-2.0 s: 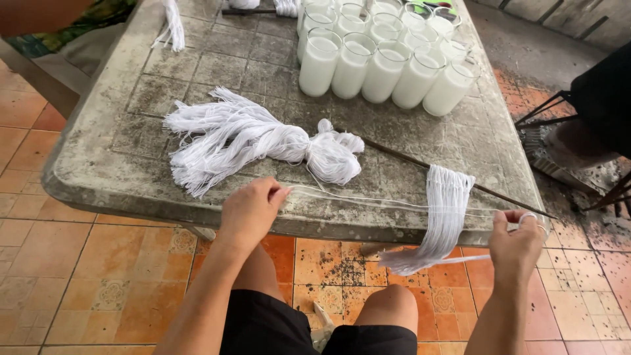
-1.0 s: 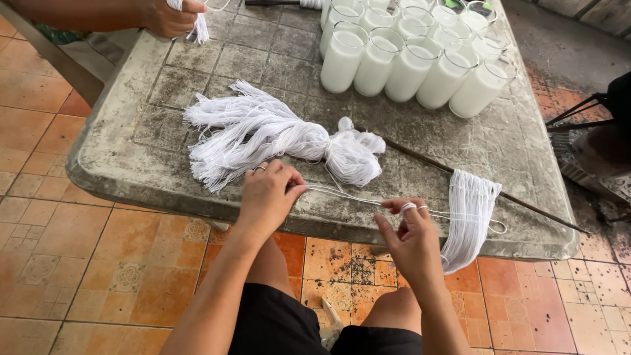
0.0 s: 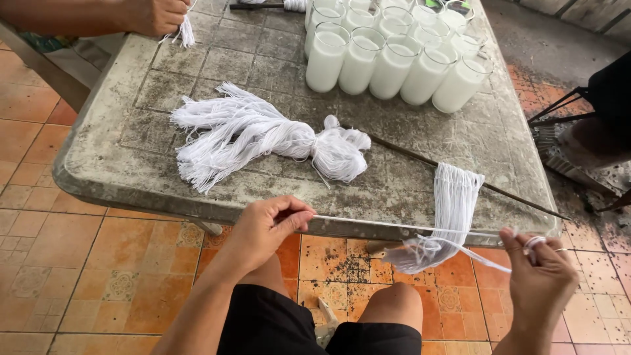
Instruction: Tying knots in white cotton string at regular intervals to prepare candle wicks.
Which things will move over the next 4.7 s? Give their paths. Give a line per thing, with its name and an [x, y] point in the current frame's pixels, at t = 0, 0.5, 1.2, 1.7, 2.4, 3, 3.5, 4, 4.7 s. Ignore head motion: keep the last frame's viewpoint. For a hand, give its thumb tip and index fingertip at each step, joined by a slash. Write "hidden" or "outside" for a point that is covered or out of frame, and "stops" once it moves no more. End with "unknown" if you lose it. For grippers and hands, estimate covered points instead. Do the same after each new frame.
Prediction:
bunch of knotted white wicks: [530, 247] [489, 268] [398, 258] [387, 234] [413, 248] [403, 242] [399, 240] [389, 239] [393, 242]
white cotton string: [404, 227] [389, 243] [350, 245] [347, 243] [326, 286] [373, 248] [374, 241] [370, 241] [362, 248]
left hand: [310, 221]/[312, 219] [306, 225]/[296, 222] [349, 245]/[338, 240] [346, 245]/[340, 240] [371, 255]/[373, 249] [372, 244]/[364, 243] [371, 241]/[364, 246] [366, 240]/[357, 247] [360, 248]/[354, 251]
right hand: [503, 240]/[514, 238] [477, 265]/[479, 271] [418, 236]/[405, 245] [352, 239]/[353, 231] [379, 259]/[379, 255] [374, 252]/[376, 251] [375, 247]/[374, 248] [368, 247]/[370, 249] [370, 248]/[368, 252]

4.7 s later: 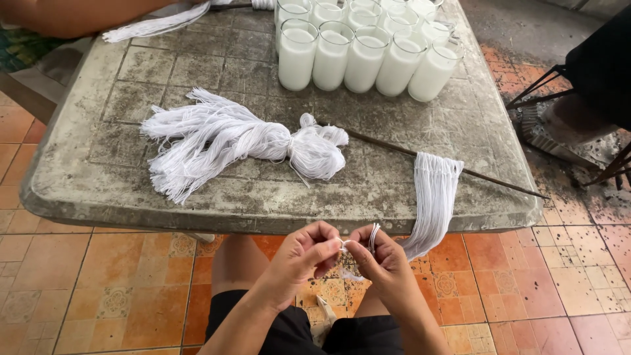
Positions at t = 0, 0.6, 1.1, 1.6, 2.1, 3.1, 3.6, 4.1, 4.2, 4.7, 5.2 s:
bunch of knotted white wicks: [374, 237] [375, 244] [371, 239] [376, 244] [378, 241] [345, 243] [368, 237] [408, 243] [438, 284] [435, 241] [492, 200]
white cotton string: hidden hidden hidden hidden hidden hidden hidden [383, 195] [446, 223] [401, 264] [366, 198]
left hand: [339, 246]/[334, 249] [323, 234]/[323, 239] [329, 235]/[325, 240] [327, 233]/[325, 238] [333, 239]/[329, 242] [352, 270]/[346, 226] [322, 237]/[315, 246] [334, 190]/[322, 157] [334, 190]/[322, 157] [418, 277]/[434, 243] [246, 198]/[241, 184]
right hand: [351, 245]/[350, 248] [352, 257]/[349, 258] [350, 244]/[343, 246] [348, 254]/[348, 250] [349, 247]/[339, 245] [330, 243]/[309, 230] [344, 164]/[347, 158] [425, 233]/[424, 236] [430, 251]/[430, 253] [421, 243]/[420, 232] [476, 193]/[484, 192]

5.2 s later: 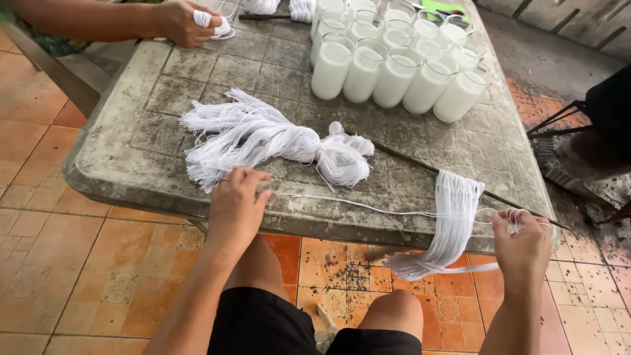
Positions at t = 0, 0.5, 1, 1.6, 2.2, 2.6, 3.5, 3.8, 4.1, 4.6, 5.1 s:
bunch of knotted white wicks: [513, 225] [332, 199] [320, 188] [319, 184] [316, 188] [316, 189] [364, 239] [405, 255] [555, 265] [494, 266] [363, 236]
white cotton string: [385, 210] [393, 213] [383, 207] [382, 207] [382, 207] [382, 207] [401, 217] [390, 279] [418, 237] [389, 257] [331, 248]
left hand: [272, 196]/[269, 183] [299, 201]/[290, 199] [282, 189]/[276, 190] [289, 197]/[281, 196] [275, 187]/[268, 189] [272, 186]/[265, 187] [337, 241]/[331, 232] [380, 277]/[390, 250] [309, 241]/[315, 250] [295, 222]/[302, 214] [332, 247]/[331, 241]
right hand: [497, 216]/[504, 216] [318, 209]/[320, 203] [311, 198]/[317, 197] [302, 202]/[312, 192] [306, 197]/[310, 197] [306, 198]/[311, 197] [335, 254]/[344, 244] [385, 253]/[391, 260] [538, 231]/[534, 248] [591, 272]/[588, 269] [327, 252]/[329, 242]

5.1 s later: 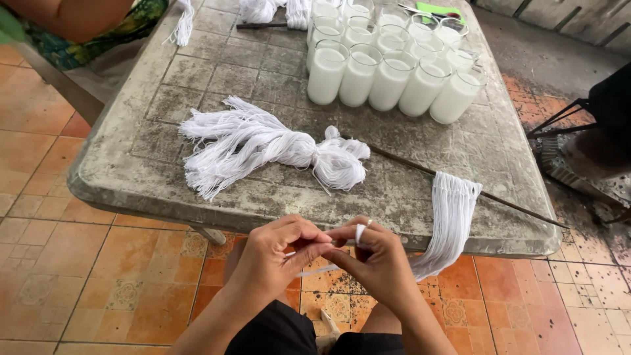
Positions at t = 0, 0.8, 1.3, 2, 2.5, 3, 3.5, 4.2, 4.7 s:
bunch of knotted white wicks: [359, 235] [378, 245] [384, 238] [389, 241] [376, 237] [364, 247] [371, 260] [373, 255] [367, 245]
white cotton string: [327, 247] [294, 264] [325, 250] [350, 246] [346, 246] [336, 247] [331, 248] [341, 252] [341, 251]
left hand: [327, 246]/[327, 240] [333, 257]/[339, 245] [342, 274]/[338, 280] [342, 248]/[347, 246] [338, 241]/[335, 249] [327, 234]/[327, 240] [318, 232]/[324, 237] [337, 260]/[333, 265] [332, 246]/[328, 247]
right hand: [324, 251]/[325, 241] [350, 261]/[353, 262] [351, 247]/[360, 246] [355, 255]/[369, 243] [356, 244]/[358, 240] [347, 256]/[347, 260] [344, 263]/[337, 257] [341, 251]/[350, 251] [351, 261]/[349, 258]

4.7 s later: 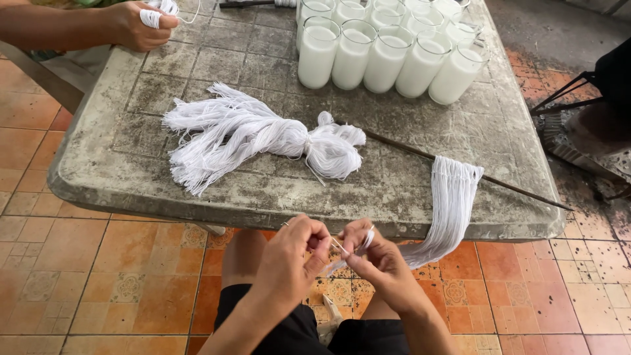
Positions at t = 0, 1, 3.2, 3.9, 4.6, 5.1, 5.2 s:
bunch of knotted white wicks: [367, 240] [419, 242] hidden [512, 196] [340, 203] [344, 209] [339, 211]
left hand: [330, 242]/[326, 243] [331, 271]/[319, 274] [358, 187]/[360, 152] [243, 181]/[245, 169] [302, 209]/[296, 209] [303, 206]/[307, 201] [313, 205]/[314, 201]
right hand: [350, 257]/[348, 254] [405, 172]/[400, 163] [539, 303]/[519, 296] [490, 189]/[506, 182] [314, 213]/[316, 191] [324, 210]/[321, 211] [320, 215]/[317, 219]

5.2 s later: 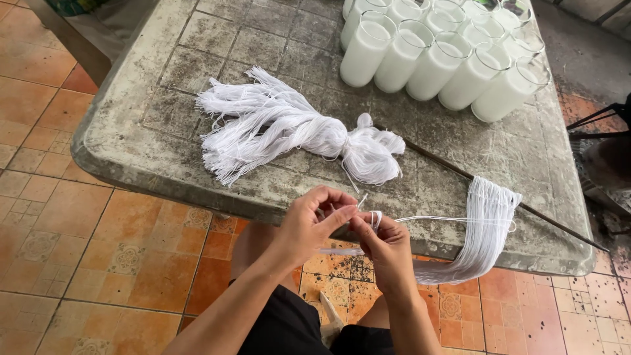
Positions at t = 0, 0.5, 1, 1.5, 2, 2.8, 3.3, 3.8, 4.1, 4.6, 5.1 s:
bunch of knotted white wicks: [376, 220] [375, 226] [373, 227] [447, 252] [518, 285] [422, 247] [458, 266] [442, 246] [431, 250] [426, 247] [420, 251]
white cotton string: [424, 218] [424, 219] [421, 218] [408, 227] [440, 243] [382, 249] [366, 276] [408, 245] [408, 250] [408, 251] [391, 246]
left hand: [354, 212]/[353, 206] [357, 212]/[355, 211] [345, 194]/[353, 194] [348, 238]/[356, 250] [328, 228]/[331, 229] [375, 268]/[375, 272] [414, 275]/[412, 265] [415, 282]/[412, 278] [405, 250]/[398, 251] [406, 255]/[397, 256] [384, 237]/[382, 244]
right hand: [355, 221]/[351, 224] [354, 226]/[348, 226] [349, 226]/[346, 229] [467, 217]/[469, 223] [553, 257]/[552, 264] [384, 247]/[387, 236] [413, 274]/[420, 271] [409, 244]/[410, 242] [401, 255]/[408, 258] [408, 253]/[405, 255] [405, 252]/[403, 263]

